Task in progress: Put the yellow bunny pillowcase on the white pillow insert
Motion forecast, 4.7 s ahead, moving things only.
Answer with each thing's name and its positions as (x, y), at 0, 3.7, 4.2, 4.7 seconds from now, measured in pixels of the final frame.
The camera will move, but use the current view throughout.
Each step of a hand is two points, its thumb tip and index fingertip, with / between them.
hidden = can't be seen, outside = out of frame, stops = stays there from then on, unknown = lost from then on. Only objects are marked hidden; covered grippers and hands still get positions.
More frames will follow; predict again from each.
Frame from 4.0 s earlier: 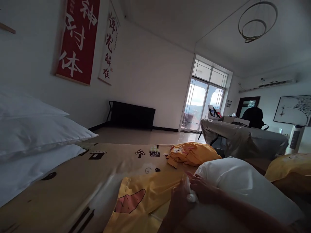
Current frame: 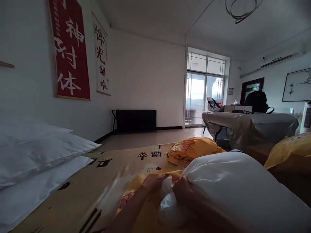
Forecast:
white pillow insert: (233, 191) (241, 192) (234, 202) (238, 198)
yellow bunny pillowcase: (148, 204) (154, 207) (167, 214) (162, 195)
left hand: (160, 181)/(168, 176) (182, 168)/(181, 164) (179, 186)/(180, 185) (192, 168)/(194, 165)
right hand: (176, 190)/(175, 191) (174, 204)/(173, 204) (198, 180)/(190, 173) (202, 156)/(202, 158)

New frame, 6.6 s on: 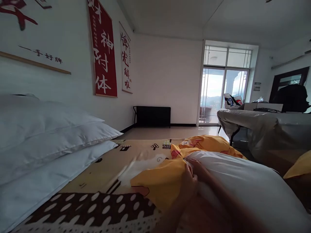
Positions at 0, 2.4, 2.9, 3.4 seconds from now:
white pillow insert: (238, 188) hidden (194, 170) (193, 175)
yellow bunny pillowcase: (165, 184) hidden (152, 177) (158, 181)

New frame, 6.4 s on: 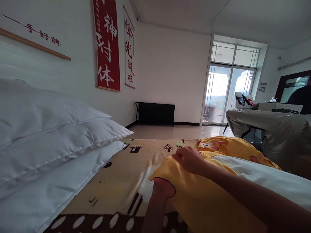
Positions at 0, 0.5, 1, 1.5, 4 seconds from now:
white pillow insert: (260, 180) (263, 179) (261, 179) (261, 179) (271, 185)
yellow bunny pillowcase: (204, 197) (210, 197) (206, 191) (200, 186) (203, 192)
right hand: (175, 155)/(178, 160) (176, 165)/(185, 168) (177, 161)/(182, 166) (179, 169)/(183, 172) (172, 169)/(178, 169)

